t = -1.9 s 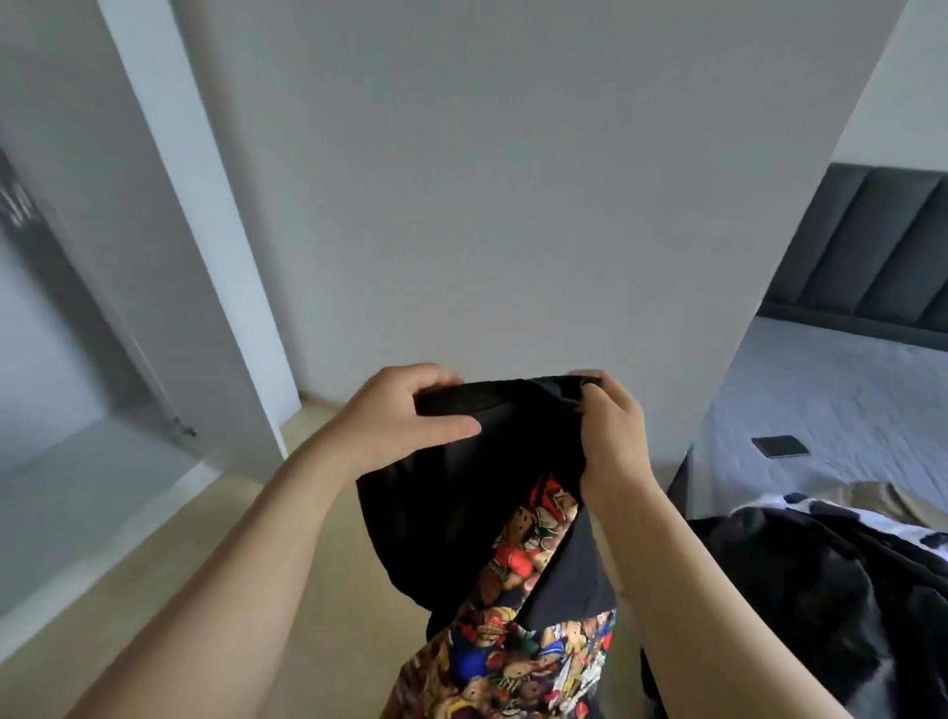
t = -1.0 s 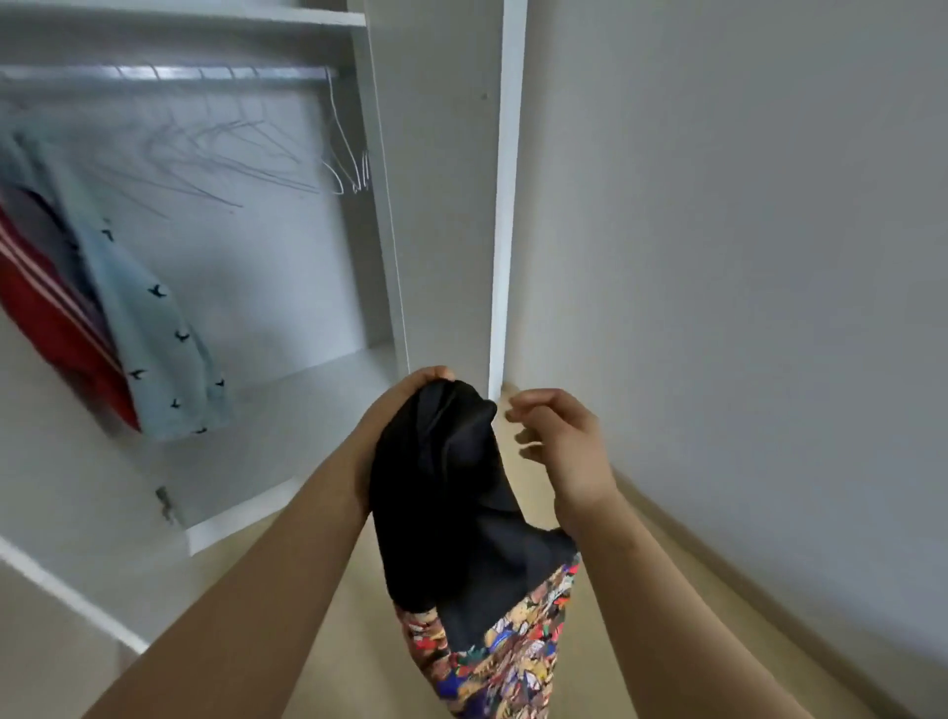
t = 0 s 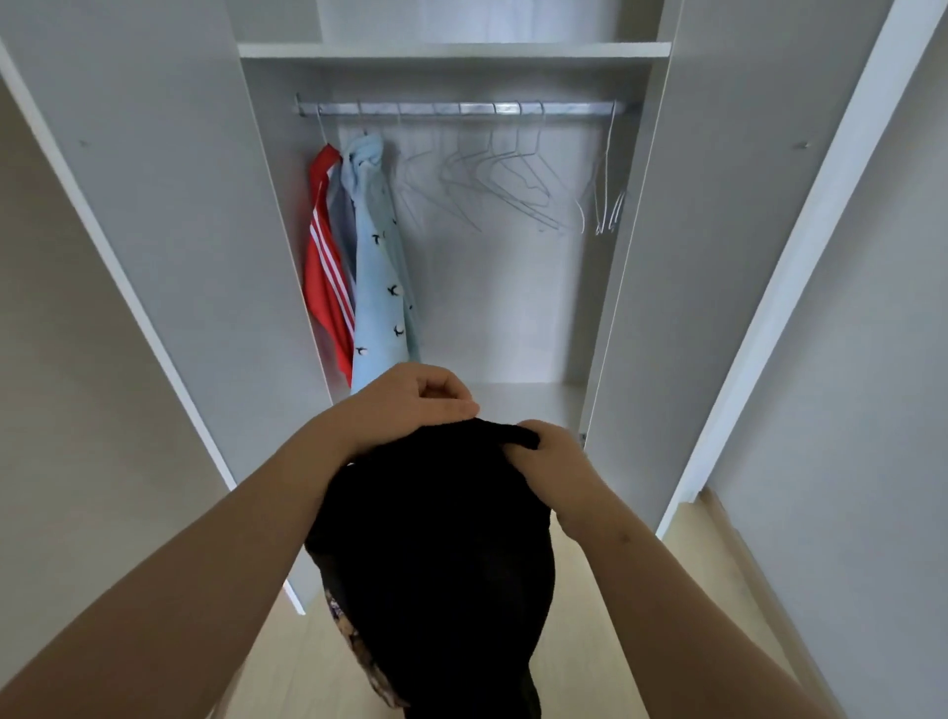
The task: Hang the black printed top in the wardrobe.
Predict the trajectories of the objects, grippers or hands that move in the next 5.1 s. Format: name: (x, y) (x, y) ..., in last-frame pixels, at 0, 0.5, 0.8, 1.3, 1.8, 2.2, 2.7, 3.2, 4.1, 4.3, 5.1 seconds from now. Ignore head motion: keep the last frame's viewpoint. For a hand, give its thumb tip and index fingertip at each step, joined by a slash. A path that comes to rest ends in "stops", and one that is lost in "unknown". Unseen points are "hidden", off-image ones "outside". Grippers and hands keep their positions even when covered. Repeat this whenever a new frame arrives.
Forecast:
black top with colorful print: (437, 556) (438, 450) (416, 382) (381, 339) (411, 281) (415, 268) (391, 246) (380, 234) (391, 239) (398, 242) (438, 269)
white wire hanger: hidden (407, 177) (407, 177) (407, 177) (407, 177) (407, 177) (407, 177) (414, 168) (417, 175) (418, 160) (427, 223)
left hand: (477, 400)/(481, 407) (391, 384)/(394, 391) (343, 332)/(354, 326) (346, 252)/(342, 245) (352, 213)/(359, 206) (372, 198)/(376, 196) (360, 189)/(362, 188) (353, 188)/(354, 186) (368, 192)/(369, 189) (378, 196)/(379, 193) (431, 213)/(439, 203)
right hand: (501, 445)/(489, 451) (469, 317)/(456, 320) (476, 266)/(464, 267) (462, 275)/(457, 275) (456, 223)/(450, 222) (447, 202)/(443, 201) (413, 193)/(423, 190) (412, 183)/(409, 182) (414, 184)/(415, 185) (417, 171)/(416, 172) (459, 263)/(477, 261)

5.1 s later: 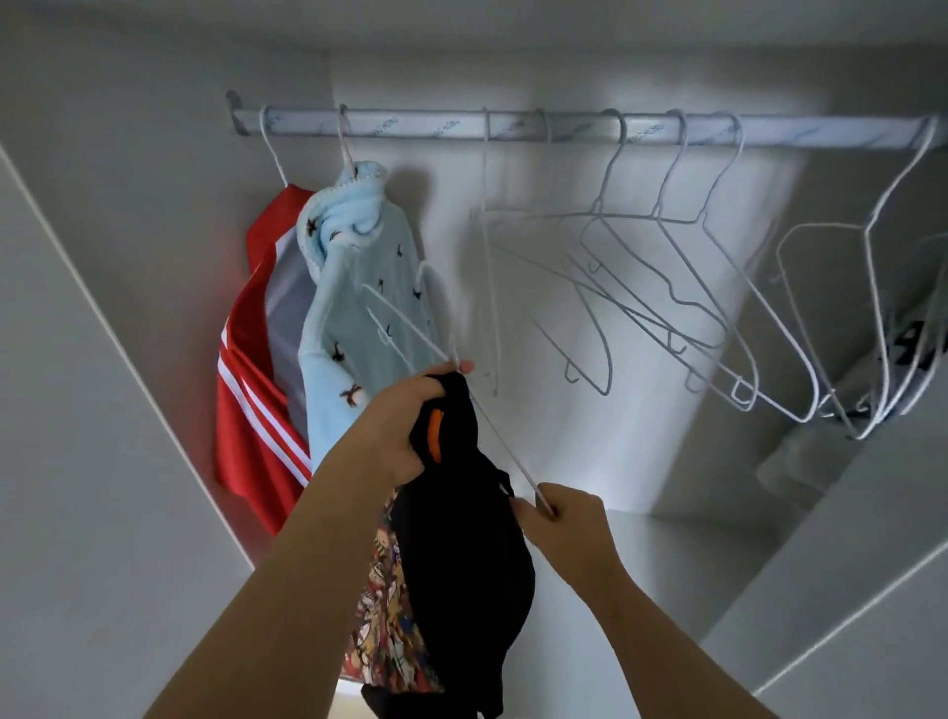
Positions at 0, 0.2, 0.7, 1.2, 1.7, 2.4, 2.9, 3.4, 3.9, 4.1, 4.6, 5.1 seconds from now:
black top with colorful print: (452, 563) (494, 590) (506, 599) (409, 557) (442, 581) (504, 583) (494, 569) (415, 513) (413, 515) (417, 510) (407, 504) (413, 527)
white wire hanger: (452, 371) (494, 397) (537, 466) (572, 484) (531, 492) (623, 463) (599, 358) (495, 291) (408, 314) (405, 313) (401, 315) (370, 346)
left hand: (453, 389)/(474, 369) (494, 428)/(530, 409) (456, 389)/(458, 392) (387, 360)/(389, 362) (488, 419)/(492, 424) (560, 443)/(541, 445) (536, 368)/(527, 357) (435, 300)/(439, 291) (347, 330)/(376, 323) (344, 333)/(376, 330) (336, 328)/(359, 327) (364, 342)/(377, 371)
right hand: (510, 497)/(555, 527) (541, 479)/(555, 496) (563, 460)/(567, 465) (611, 473)/(608, 504) (538, 464)/(533, 494) (612, 401)/(611, 435) (543, 441)/(550, 459) (509, 527)/(517, 523) (605, 437)/(630, 389) (604, 424)/(688, 341) (606, 407)/(635, 362) (626, 434)/(635, 451)

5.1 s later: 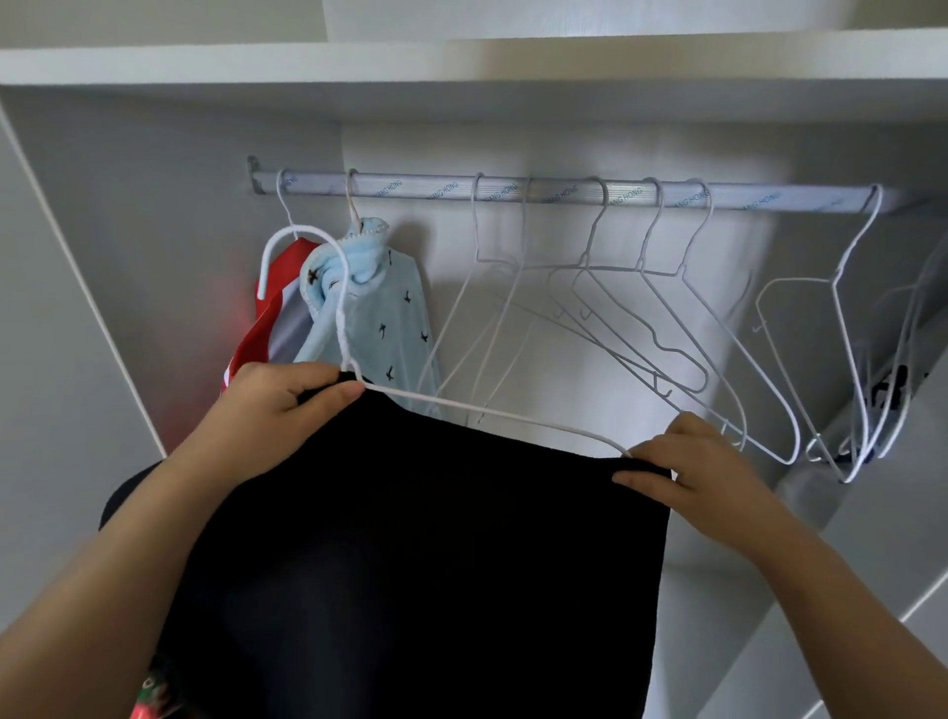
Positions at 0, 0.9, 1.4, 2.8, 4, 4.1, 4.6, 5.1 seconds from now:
black top with colorful print: (407, 563) (496, 612) (452, 594) (530, 613) (447, 549) (443, 532) (458, 432) (463, 428)
white wire hanger: (370, 388) (527, 477) (483, 435) (613, 457) (354, 356) (343, 331) (322, 201) (340, 218)
left hand: (366, 385)/(377, 412) (511, 472)/(494, 480) (460, 427)/(454, 448) (520, 450)/(489, 467) (339, 366)/(351, 367) (327, 355)/(351, 347) (342, 297)/(358, 279) (338, 323)/(354, 324)
right hand: (611, 473)/(621, 490) (545, 509)/(546, 459) (612, 480)/(626, 478) (583, 450)/(636, 484) (405, 424)/(404, 416) (398, 401)/(398, 390) (378, 254)/(373, 241) (392, 270)/(390, 255)

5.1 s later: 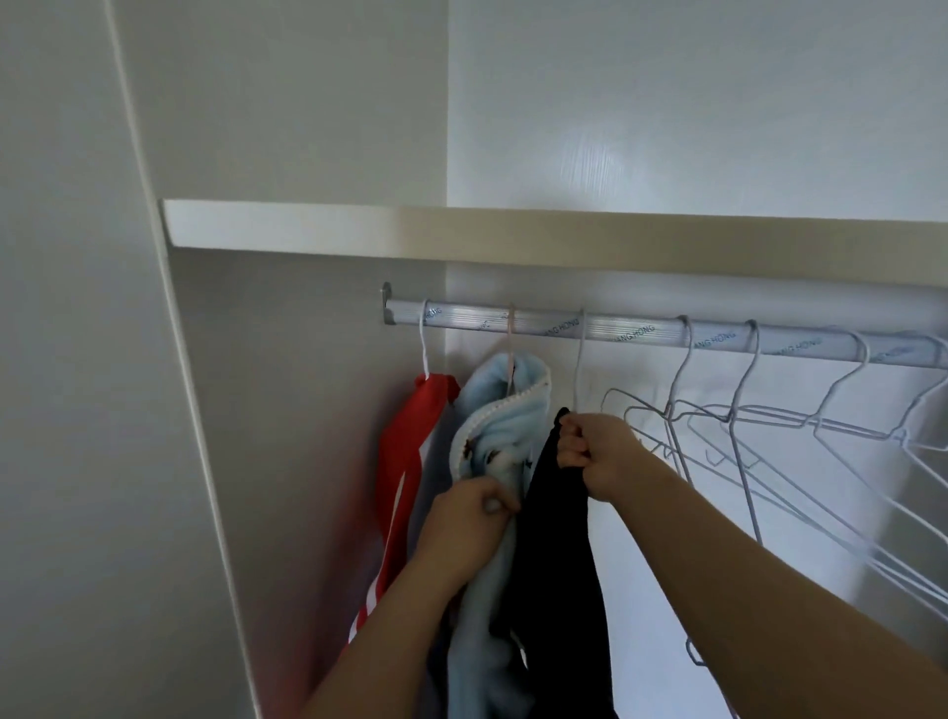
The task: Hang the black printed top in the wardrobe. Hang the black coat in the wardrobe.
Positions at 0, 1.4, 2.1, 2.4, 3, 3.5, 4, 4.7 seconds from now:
black top with colorful print: (560, 578) (530, 669) (530, 669) (530, 669) hidden hidden hidden hidden
white wire hanger: (575, 400) (761, 693) hidden hidden hidden hidden hidden hidden

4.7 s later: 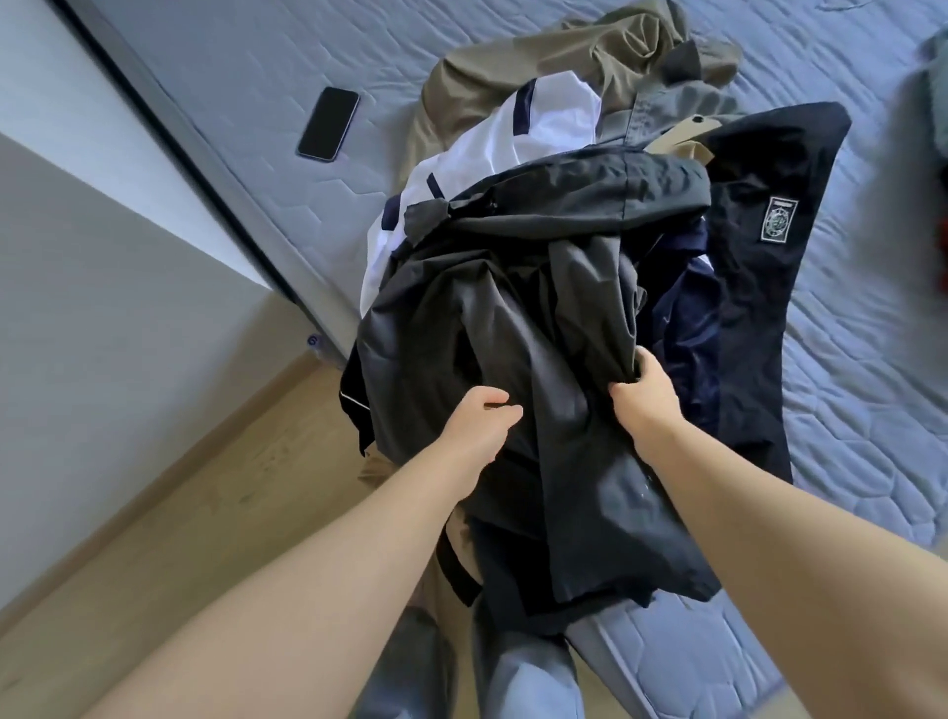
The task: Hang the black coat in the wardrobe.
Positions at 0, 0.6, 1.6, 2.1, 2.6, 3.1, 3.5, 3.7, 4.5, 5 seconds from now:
black coat: (533, 378) (523, 425) (509, 465) (445, 383) (421, 317) (400, 343) (470, 315) (500, 315) (429, 329) (234, 150)
left hand: (516, 403)/(509, 391) (444, 466)/(437, 443) (385, 524)/(401, 452) outside unknown
right hand: (616, 384)/(621, 345) (576, 474)/(588, 472) (605, 458)/(701, 343) (598, 260)/(542, 258) (519, 242)/(509, 209) unknown

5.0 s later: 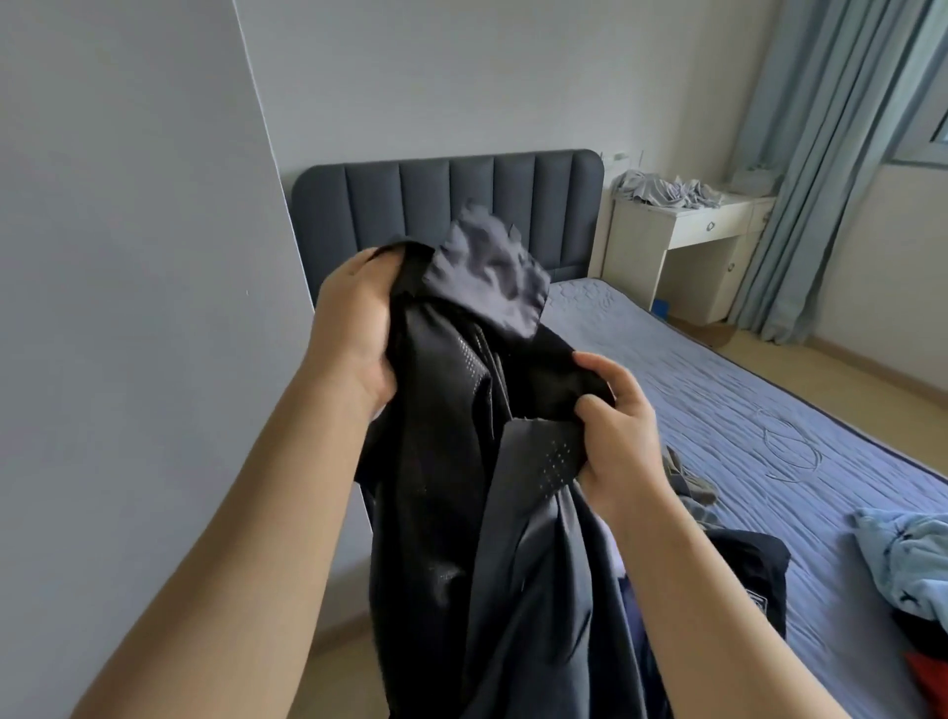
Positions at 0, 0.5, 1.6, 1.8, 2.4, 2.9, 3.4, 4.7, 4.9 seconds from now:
black coat: (489, 489) (483, 578) (246, 691) outside hidden hidden hidden hidden hidden
left hand: (421, 253)/(431, 252) (436, 405)/(449, 425) (136, 637)/(152, 554) outside unknown
right hand: (573, 415)/(566, 356) (617, 467)/(623, 443) (217, 557)/(211, 563) outside unknown

